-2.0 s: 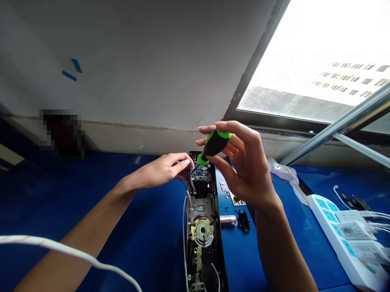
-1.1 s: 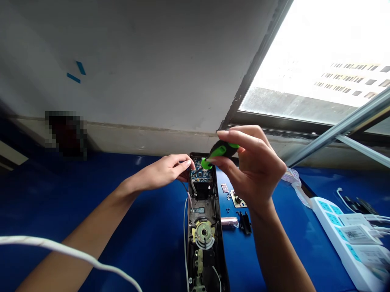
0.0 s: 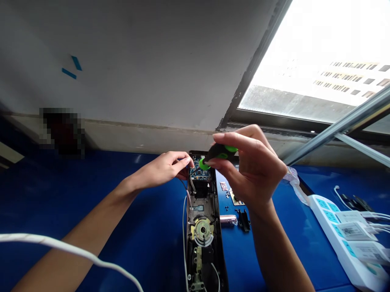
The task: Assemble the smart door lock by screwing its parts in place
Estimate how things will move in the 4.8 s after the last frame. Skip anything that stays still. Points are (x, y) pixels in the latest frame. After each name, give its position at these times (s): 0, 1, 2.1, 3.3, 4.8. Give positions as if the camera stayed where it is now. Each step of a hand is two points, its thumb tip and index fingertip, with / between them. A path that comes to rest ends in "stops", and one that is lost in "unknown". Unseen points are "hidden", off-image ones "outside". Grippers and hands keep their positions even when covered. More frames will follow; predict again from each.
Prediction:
green and black screwdriver: (218, 154) (213, 150) (205, 156) (263, 177) (294, 183)
left hand: (199, 161)/(193, 170) (201, 160)/(194, 169) (196, 167)/(194, 166) (219, 197)/(224, 195) (234, 188)/(235, 193)
right hand: (210, 159)/(221, 134) (227, 152)/(217, 122) (201, 169)/(201, 137) (251, 179)/(259, 162) (278, 183)/(293, 168)

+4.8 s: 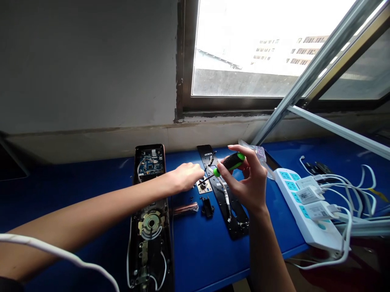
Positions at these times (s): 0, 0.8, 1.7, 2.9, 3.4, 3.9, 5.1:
green and black screwdriver: (228, 165) (222, 171) (183, 224) (183, 238) stops
small square lock component: (190, 178) (190, 178) (190, 178) (190, 178) (190, 178) (189, 173) (151, 185)
left hand: (195, 178)/(196, 184) (188, 175)/(189, 181) (171, 210)/(174, 209) (181, 218)/(185, 215) (189, 221)/(192, 218) (173, 199)/(177, 198) (139, 179)/(146, 181)
right hand: (220, 167)/(229, 149) (216, 172)/(226, 154) (181, 219)/(181, 218) (214, 201)/(215, 200) (206, 206)/(207, 201) (183, 176)/(185, 169) (151, 186)/(151, 186)

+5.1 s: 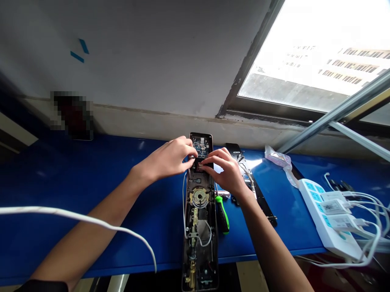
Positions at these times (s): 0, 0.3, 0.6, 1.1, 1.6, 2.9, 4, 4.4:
black plastic bracket: (235, 200) (235, 200) (235, 200) (235, 200) (238, 192) (200, 167) (199, 160) (203, 161)
left hand: (194, 159)/(197, 161) (194, 159)/(197, 161) (195, 162)/(198, 160) (209, 166)/(212, 166) (226, 192)/(226, 191) (190, 155)/(194, 154) (185, 158)/(185, 150) (185, 158)/(186, 153)
right hand: (202, 166)/(201, 166) (203, 167)/(201, 168) (204, 168)/(203, 165) (226, 169)/(223, 165) (236, 194)/(238, 189) (196, 173)/(200, 167) (194, 154)/(194, 152) (200, 160)/(197, 155)

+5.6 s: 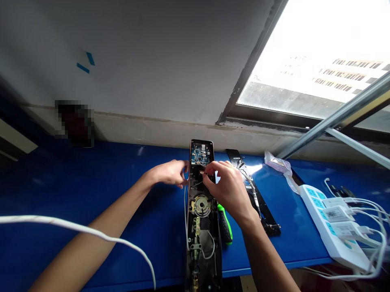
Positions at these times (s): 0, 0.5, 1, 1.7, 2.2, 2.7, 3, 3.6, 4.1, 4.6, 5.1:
thin white lock cable: (185, 200) (188, 197) (192, 192) (190, 195) (190, 196) (189, 196) (189, 197) (190, 199) stops
left hand: (186, 185)/(188, 176) (192, 174)/(181, 162) (194, 166)/(184, 159) (190, 158)/(191, 149) (189, 156)/(190, 149) (184, 157)/(190, 148) (185, 158)/(189, 150) (192, 172)/(191, 158) (195, 194)/(187, 171) (196, 237)/(195, 199) (197, 239)/(191, 204)
right hand: (208, 175)/(206, 177) (204, 171)/(203, 170) (198, 164)/(191, 168) (198, 163)/(193, 166) (198, 164)/(192, 166) (199, 168)/(189, 170) (197, 166)/(190, 170) (196, 172)/(189, 171) (204, 188)/(195, 184) (199, 251)/(199, 254) (211, 257)/(210, 266)

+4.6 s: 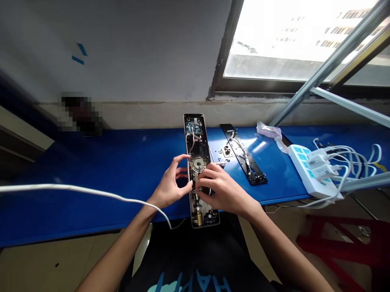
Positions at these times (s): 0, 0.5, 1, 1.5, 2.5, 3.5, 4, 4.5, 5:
left hand: (195, 184)/(191, 158) (196, 186)/(189, 164) (195, 183)/(190, 163) (202, 158)/(208, 158) (196, 121)/(199, 120) (198, 125)/(202, 125) stops
right hand: (197, 191)/(197, 193) (208, 197)/(208, 203) (207, 191)/(206, 194) (211, 159)/(212, 157) (200, 122)/(202, 123) (206, 138)/(205, 135) (207, 139)/(204, 140) (208, 138)/(206, 139) (205, 134)/(206, 137)

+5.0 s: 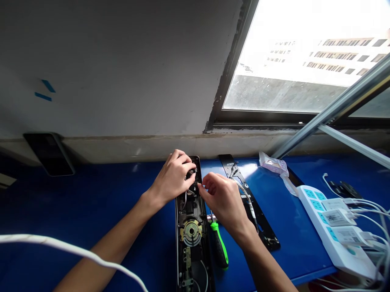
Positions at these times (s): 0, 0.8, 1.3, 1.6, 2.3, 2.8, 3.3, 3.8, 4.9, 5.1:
black plastic bracket: (191, 198) (191, 198) (191, 198) (191, 198) (191, 198) (191, 198) (191, 198) (189, 196) (190, 189) (190, 189)
left hand: (193, 172)/(197, 171) (194, 172)/(197, 168) (194, 190)/(198, 185) (197, 205)/(204, 199) (200, 257)/(211, 261) (195, 232)/(208, 230) (188, 201)/(192, 183) (179, 196)/(182, 182) (183, 187)/(175, 166) (183, 187)/(174, 165)
right hand: (202, 185)/(203, 191) (201, 186)/(201, 178) (199, 200)/(198, 181) (206, 219)/(204, 192) (217, 290)/(209, 226) (219, 262)/(212, 209) (203, 200)/(200, 167) (190, 192)/(189, 188) (182, 177)/(182, 178) (184, 176)/(178, 176)

